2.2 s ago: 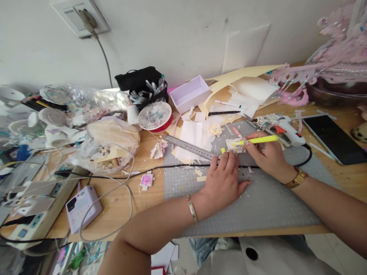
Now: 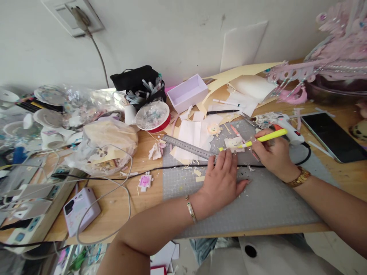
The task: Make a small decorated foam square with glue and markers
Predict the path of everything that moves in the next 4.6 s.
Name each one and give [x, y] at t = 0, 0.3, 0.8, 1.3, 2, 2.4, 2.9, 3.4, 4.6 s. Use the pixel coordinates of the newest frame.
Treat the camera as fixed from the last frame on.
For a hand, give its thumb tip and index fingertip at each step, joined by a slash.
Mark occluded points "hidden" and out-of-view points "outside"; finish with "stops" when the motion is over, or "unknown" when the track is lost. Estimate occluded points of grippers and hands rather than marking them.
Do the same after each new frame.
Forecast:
right hand: [249, 140]/[252, 142] [250, 139]/[253, 142] [252, 136]/[254, 139] [252, 136]/[255, 140] [255, 134]/[257, 137] [254, 135]/[256, 136] [253, 133]/[255, 135] [255, 135]/[256, 137] [252, 135]/[254, 138]

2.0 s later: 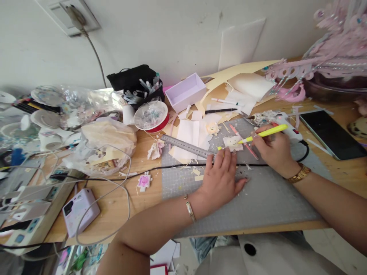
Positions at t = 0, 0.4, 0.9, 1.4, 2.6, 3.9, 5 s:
right hand: [252, 132]/[255, 135] [252, 133]/[254, 135] [251, 131]/[253, 134] [253, 133]/[254, 136] [250, 133]/[252, 137] [243, 137]/[245, 139] [251, 134]/[253, 136]

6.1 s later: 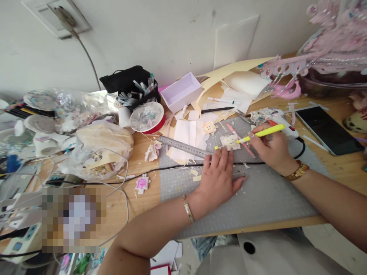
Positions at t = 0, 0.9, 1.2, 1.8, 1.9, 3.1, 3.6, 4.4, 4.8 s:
yellow highlighter pen: [259, 134] [263, 134] [258, 139] [250, 139] [255, 138] [254, 143] [253, 140] [209, 106] [203, 117]
yellow highlighter cap: [217, 147] [219, 151] [215, 146] [211, 141] [212, 141] [227, 153] [224, 148] hidden hidden
left hand: [245, 177]/[231, 152] [224, 154]/[209, 150] [215, 152]/[212, 149] [203, 146]/[206, 146] [204, 146]/[207, 146] [225, 157]/[224, 157] [223, 151]/[218, 151] [235, 163]/[223, 165] [230, 160]/[222, 163]
right hand: [249, 134]/[251, 137] [252, 133]/[251, 132] [248, 139]/[241, 139] [242, 141]/[240, 138] [247, 140]/[246, 137] [252, 143]/[254, 144] [251, 139]/[249, 137] [219, 107]/[215, 103] [231, 95]/[232, 99]

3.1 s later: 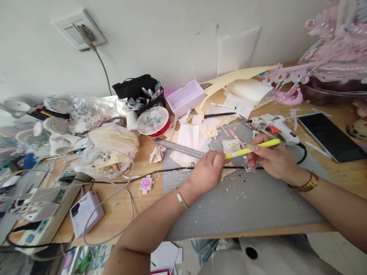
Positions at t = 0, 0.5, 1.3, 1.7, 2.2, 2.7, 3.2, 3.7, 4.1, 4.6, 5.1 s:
yellow highlighter pen: [254, 148] [253, 145] [213, 111] [206, 122] stops
white marker with pink tip: [224, 105] [224, 105] [224, 105] [224, 105] [223, 103] [253, 139] [270, 151] [295, 123] [276, 131] [269, 140] [269, 138]
left hand: [226, 161]/[226, 160] [224, 155]/[220, 155] [235, 167]/[224, 168] [231, 164]/[223, 167] [228, 163]/[223, 164] [227, 156]/[218, 144] [239, 169]/[231, 171] [239, 167]/[231, 170] [239, 172]/[233, 169] stops
right hand: [252, 148]/[254, 149] [251, 144]/[250, 142] [222, 113]/[218, 109] [233, 101]/[234, 105] [234, 104]/[236, 105] [258, 137]/[257, 135] [249, 153]/[257, 163] [273, 122]/[285, 132] [257, 131]/[260, 132] [249, 141]/[249, 141] [251, 139]/[249, 141]

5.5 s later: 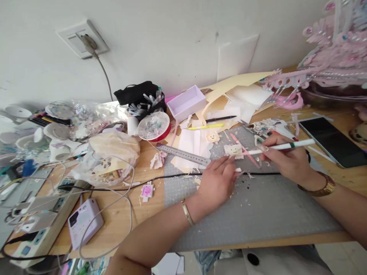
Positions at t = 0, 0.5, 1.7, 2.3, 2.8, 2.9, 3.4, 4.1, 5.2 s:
white marker with pink tip: [279, 147] [274, 156] [226, 112] stops
left hand: [237, 172]/[235, 170] [235, 170]/[232, 169] [238, 168]/[230, 173] [133, 99]/[134, 90] [135, 88]/[132, 75] [139, 89]/[138, 77] [141, 92]/[147, 87] [131, 87]/[131, 88] [250, 175]/[238, 193]
right hand: [260, 147]/[263, 152] [256, 157]/[256, 163] [230, 109]/[235, 122] [272, 158]/[254, 159] [265, 163]/[251, 158] [265, 163]/[251, 158] [263, 163]/[250, 158] [264, 161]/[252, 158] [250, 146]/[244, 159]

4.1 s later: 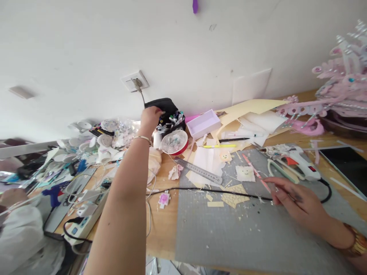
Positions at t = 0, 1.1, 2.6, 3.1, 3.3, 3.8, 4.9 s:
black marker with pink end: hidden [265, 178] [286, 171] [287, 178] [285, 180] [284, 180] [292, 181]
black marker cap: hidden [247, 197] [251, 208] stops
left hand: [161, 113]/[161, 113] [256, 199]/[245, 215] [257, 225]/[244, 204] stops
right hand: [273, 188]/[261, 182] [256, 172]/[253, 183] [268, 169]/[269, 167] [270, 172]/[267, 167] [270, 176]/[266, 172] [270, 177]/[266, 172] [275, 176]/[272, 175]

